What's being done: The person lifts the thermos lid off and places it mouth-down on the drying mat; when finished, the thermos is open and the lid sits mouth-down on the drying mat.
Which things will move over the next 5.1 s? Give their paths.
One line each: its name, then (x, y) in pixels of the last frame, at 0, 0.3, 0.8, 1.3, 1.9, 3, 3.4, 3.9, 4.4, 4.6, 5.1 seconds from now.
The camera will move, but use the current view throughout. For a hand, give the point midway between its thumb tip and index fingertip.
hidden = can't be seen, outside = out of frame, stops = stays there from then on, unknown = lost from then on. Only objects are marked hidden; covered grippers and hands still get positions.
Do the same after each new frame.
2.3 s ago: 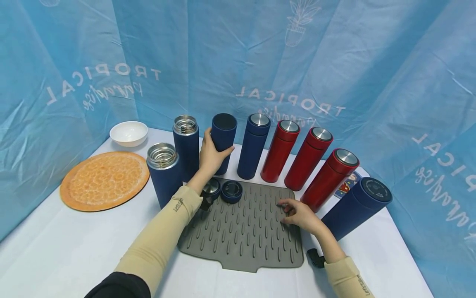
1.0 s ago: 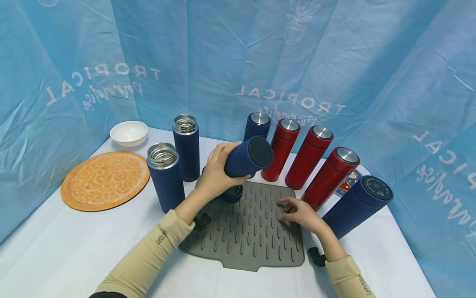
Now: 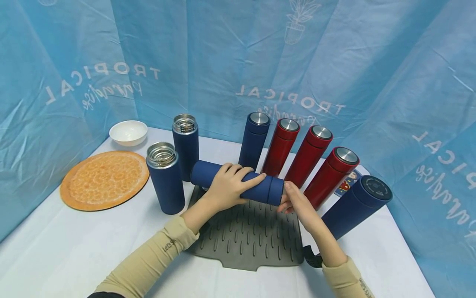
navy blue thermos body: (231, 180) (230, 183) (228, 184) (228, 185) (228, 190) stops
right hand: (276, 184) (271, 187) (268, 189) (267, 197) (274, 186) (275, 187) (271, 192) (273, 186) (271, 190) (270, 192) (271, 188)

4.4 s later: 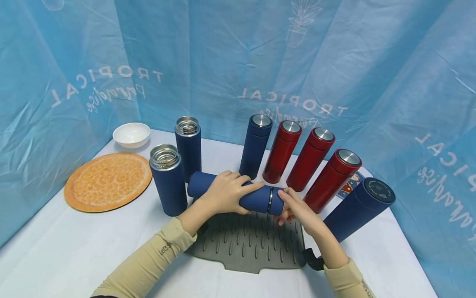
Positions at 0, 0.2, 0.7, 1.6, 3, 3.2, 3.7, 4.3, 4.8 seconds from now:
navy blue thermos body: (229, 191) (229, 192) (229, 192) (231, 193) (230, 155) (226, 155) (226, 157) (226, 157) (225, 149)
left hand: (252, 198) (252, 198) (252, 198) (251, 198) (231, 150) (225, 147) (224, 150) (224, 150) (221, 139)
right hand: (273, 192) (272, 194) (273, 190) (277, 196) (277, 200) (276, 201) (275, 203) stops

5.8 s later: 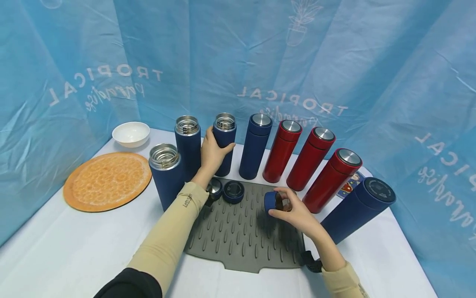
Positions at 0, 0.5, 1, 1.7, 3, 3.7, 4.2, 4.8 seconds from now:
navy thermos lid with dark top: (273, 203) (264, 195) (256, 194) stops
left hand: (218, 134) (218, 135) (218, 134) (219, 134) (218, 133) (227, 137) (247, 139) (250, 138)
right hand: (267, 200) (256, 192) (248, 191) (247, 193) (280, 213) (284, 219) stops

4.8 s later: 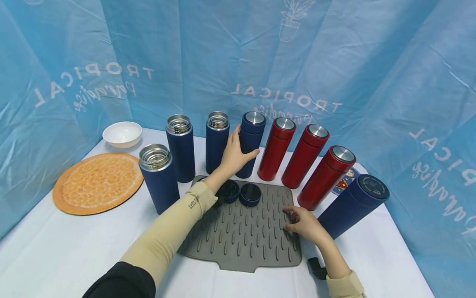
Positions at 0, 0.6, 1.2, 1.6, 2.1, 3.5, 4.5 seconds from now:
navy blue thermos body: (248, 151) (249, 151) (248, 154) (247, 153) (240, 169) (225, 197) (223, 196)
navy thermos lid with silver top: (254, 122) (254, 122) (253, 130) (251, 126) (252, 129) (275, 205) (274, 206)
left hand: (244, 136) (245, 134) (245, 140) (244, 136) (242, 145) (255, 204) (252, 205)
right hand: (278, 218) (277, 218) (277, 217) (277, 217) (277, 217) (280, 188) (268, 197)

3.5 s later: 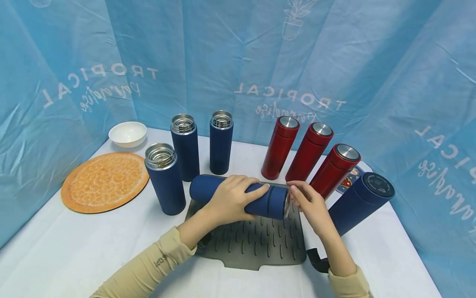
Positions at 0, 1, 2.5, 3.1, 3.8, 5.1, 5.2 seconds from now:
right hand: (284, 186) (272, 195) (270, 203) (274, 193) (274, 197) (271, 206) (271, 205)

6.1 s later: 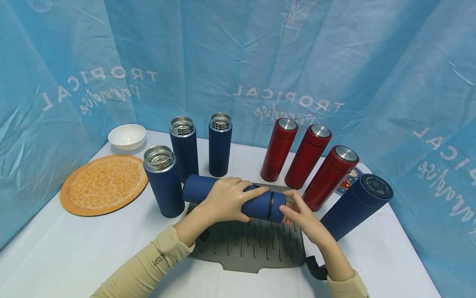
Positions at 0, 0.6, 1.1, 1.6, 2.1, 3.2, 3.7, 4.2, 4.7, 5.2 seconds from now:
navy blue thermos body: (227, 197) (225, 197) (225, 197) (225, 198) (226, 199) (229, 191) (236, 163) (249, 158) (247, 161) (250, 155)
navy thermos lid with silver top: (279, 208) (277, 206) (276, 207) (276, 208) (278, 209) (289, 203) (286, 208) (282, 210) (282, 212) (283, 207)
left hand: (254, 204) (254, 202) (253, 203) (253, 205) (255, 205) (252, 190) (243, 151) (246, 151) (246, 154) (248, 146)

